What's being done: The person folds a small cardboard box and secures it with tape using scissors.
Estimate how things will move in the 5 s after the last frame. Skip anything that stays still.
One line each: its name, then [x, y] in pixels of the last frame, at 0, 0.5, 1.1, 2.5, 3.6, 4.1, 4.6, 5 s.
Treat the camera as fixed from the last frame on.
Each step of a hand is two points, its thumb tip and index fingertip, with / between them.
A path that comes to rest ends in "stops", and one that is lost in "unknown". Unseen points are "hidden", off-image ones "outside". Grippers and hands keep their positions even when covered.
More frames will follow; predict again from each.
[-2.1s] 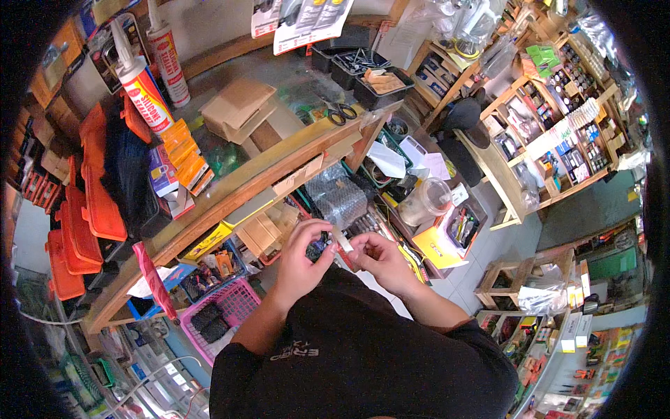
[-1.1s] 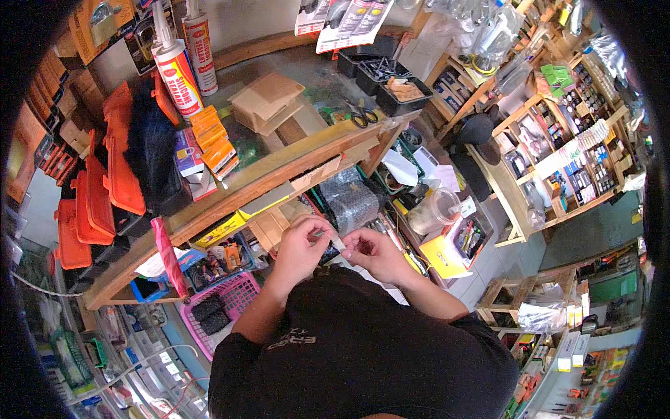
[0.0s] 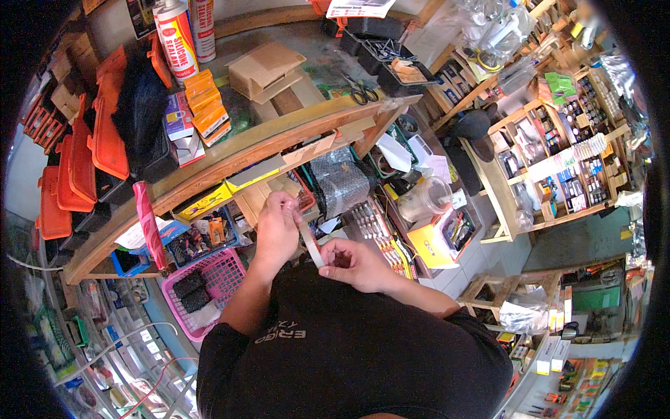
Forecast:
roll of clear tape: [313, 251] [313, 253] [338, 209] [385, 222] [391, 229] [391, 231] [397, 232] [402, 235]
black-handled scissors: [358, 90] [358, 90] [357, 87] [436, 194] [423, 201] [424, 200] [422, 200] [429, 206]
left hand: [289, 200]/[292, 202] [290, 202]/[292, 202] [314, 162]/[314, 166] [371, 172]/[369, 173] [378, 183]/[376, 185] [383, 183]/[377, 186] [389, 182]/[384, 185] [397, 188]/[390, 192]
right hand: [320, 274]/[324, 264] [324, 279]/[327, 267] [364, 99]/[370, 93] [457, 221]/[425, 197] [448, 224]/[413, 208] [448, 225]/[413, 209] [454, 222]/[411, 209] [460, 229]/[419, 214]

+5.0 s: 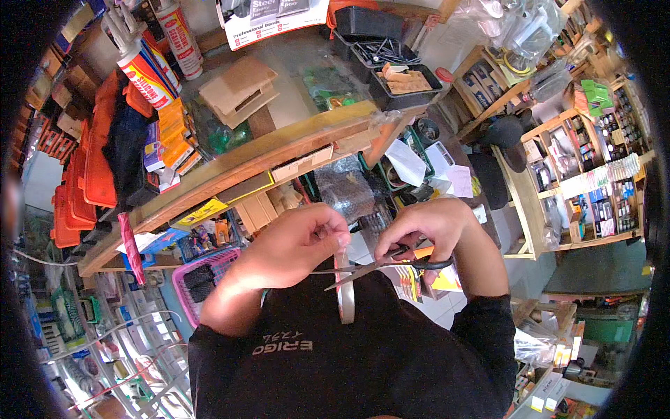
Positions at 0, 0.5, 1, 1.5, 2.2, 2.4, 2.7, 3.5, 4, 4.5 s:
roll of clear tape: [344, 291] [344, 295] [350, 300] [353, 303] [353, 299] [352, 297] [353, 294] [348, 288] [322, 291] [303, 299]
black-handled scissors: [385, 262] [381, 265] [384, 266] [387, 268] [385, 276] [389, 279] [392, 284] [429, 261] [377, 129] [332, 100]
left hand: [346, 239]/[343, 239] [347, 241]/[346, 241] [353, 241]/[352, 243] [356, 240]/[354, 243] [351, 231]/[350, 233] [350, 228]/[348, 233] [349, 229]/[350, 231] [344, 226]/[343, 228] [298, 226]/[300, 223] [259, 241]/[264, 239]
right hand: [428, 288]/[382, 263] [420, 290]/[378, 265] [421, 291]/[382, 266] [417, 290]/[384, 269] [417, 295]/[390, 274] [424, 301]/[394, 276] [429, 304]/[401, 276] [455, 285]/[435, 247] [380, 145]/[386, 128] [334, 106]/[346, 103]

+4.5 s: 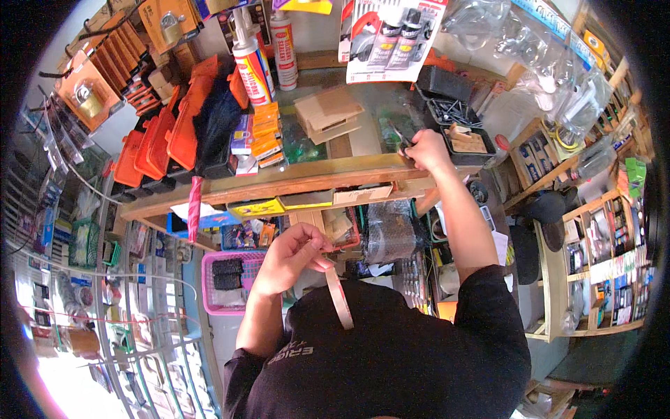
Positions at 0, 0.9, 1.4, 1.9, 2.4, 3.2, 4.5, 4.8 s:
roll of clear tape: [339, 300] [378, 229] [403, 141] [404, 147] stops
small brown cardboard box: [329, 113] [329, 113] [329, 113] [329, 113] [329, 113] [329, 113] [339, 130] [343, 127]
cut strip of clear tape: hidden hidden hidden [337, 231] [362, 256] [380, 263] [421, 242] [418, 233]
left hand: [318, 240]/[322, 240] [294, 226]/[298, 229] [294, 227]/[297, 229] [322, 231]/[322, 229] [356, 261]/[356, 255] [375, 269]/[376, 262] [346, 133]/[333, 115] [346, 133]/[341, 114]
right hand: [404, 151]/[415, 151] [373, 262]/[374, 257] [402, 162]/[408, 156] [351, 228]/[351, 243] [365, 252]/[361, 266] [386, 251]/[384, 252] [428, 233]/[427, 234] [424, 226]/[424, 228]

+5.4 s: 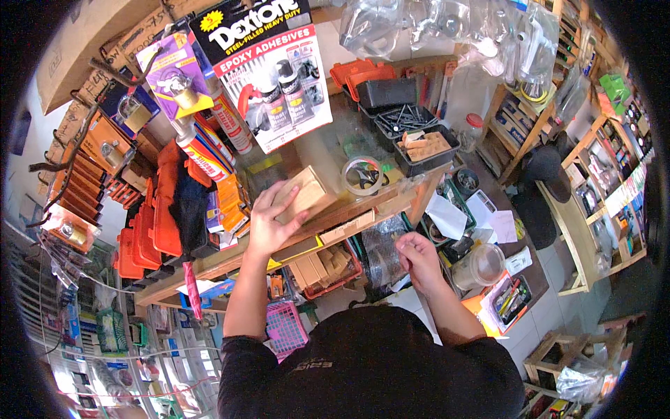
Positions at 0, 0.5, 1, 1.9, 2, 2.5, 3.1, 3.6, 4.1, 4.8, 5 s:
small brown cardboard box: [304, 196] [310, 199] [321, 205] [322, 214] stops
cut strip of clear tape: [398, 251] [378, 235] [348, 196] [341, 204] stops
left hand: [307, 215]/[300, 190] [311, 210]/[306, 186] [325, 221]/[314, 188] [328, 233]/[317, 199] [329, 233]/[317, 200] [331, 234]/[318, 202] [330, 234]/[318, 200] [329, 235]/[318, 200] [329, 234]/[318, 200] [329, 234]/[328, 203] [329, 234]/[334, 206]
right hand: [398, 245]/[398, 244] [378, 225]/[377, 224] [355, 191]/[354, 191] [346, 206]/[349, 205] [345, 206]/[349, 205] [342, 209]/[350, 207] [345, 206]/[351, 207] [344, 204]/[351, 205] [338, 208]/[352, 200] [347, 203]/[350, 200] [347, 204]/[349, 201]

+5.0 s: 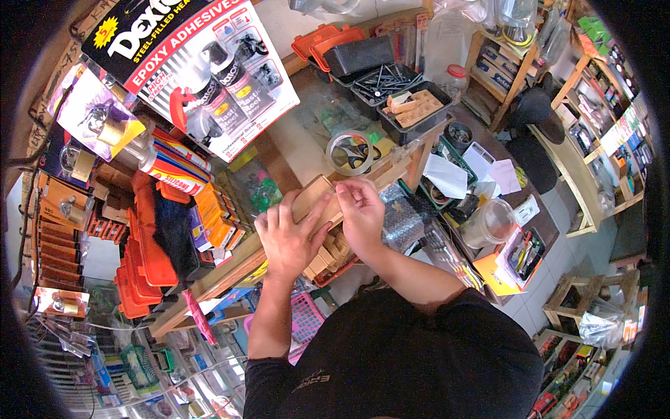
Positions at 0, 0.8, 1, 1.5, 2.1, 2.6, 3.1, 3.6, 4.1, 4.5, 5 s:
small brown cardboard box: [316, 206] [314, 204] [313, 202] [309, 201] [307, 201] [302, 200] [297, 179] stops
left hand: [326, 225]/[326, 195] [323, 222]/[325, 192] [321, 221]/[324, 190] [319, 221]/[318, 191] [317, 215]/[292, 195] [313, 213]/[291, 193] [304, 193]/[284, 176] [304, 191]/[284, 163] [304, 192]/[288, 174] [303, 193]/[290, 172] [299, 197]/[290, 169]
right hand: [339, 189]/[341, 185] [334, 184]/[335, 182] [331, 180]/[333, 173] [335, 184]/[333, 177] [333, 211]/[318, 183] [372, 232]/[368, 214] [423, 273]/[427, 282] [418, 276]/[421, 283] [422, 277]/[424, 282] [424, 272]/[424, 268] [407, 253]/[412, 249]

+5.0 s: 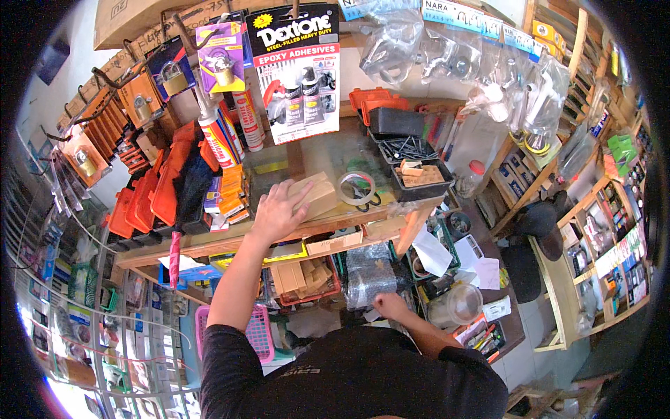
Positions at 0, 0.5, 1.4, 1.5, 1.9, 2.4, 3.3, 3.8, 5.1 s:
roll of clear tape: [356, 188] [356, 188] [356, 188] [356, 188] [355, 188] [375, 209] [400, 293] [397, 293] [378, 307]
small brown cardboard box: [310, 196] [293, 183] stops
left hand: [305, 208]/[309, 184] [298, 202]/[308, 178] [311, 253]/[312, 233] [313, 274]/[312, 255] [306, 362]/[299, 361] [315, 348]/[311, 349] [379, 286]/[382, 273] [378, 286]/[378, 279] [371, 297]/[372, 294]
right hand: [373, 305]/[378, 304] [354, 275]/[355, 275] [362, 236]/[364, 232] [362, 226]/[365, 220] [358, 209]/[359, 199] [392, 225]/[390, 218] [404, 318]/[406, 307] [401, 320]/[403, 308] [372, 323]/[374, 319]

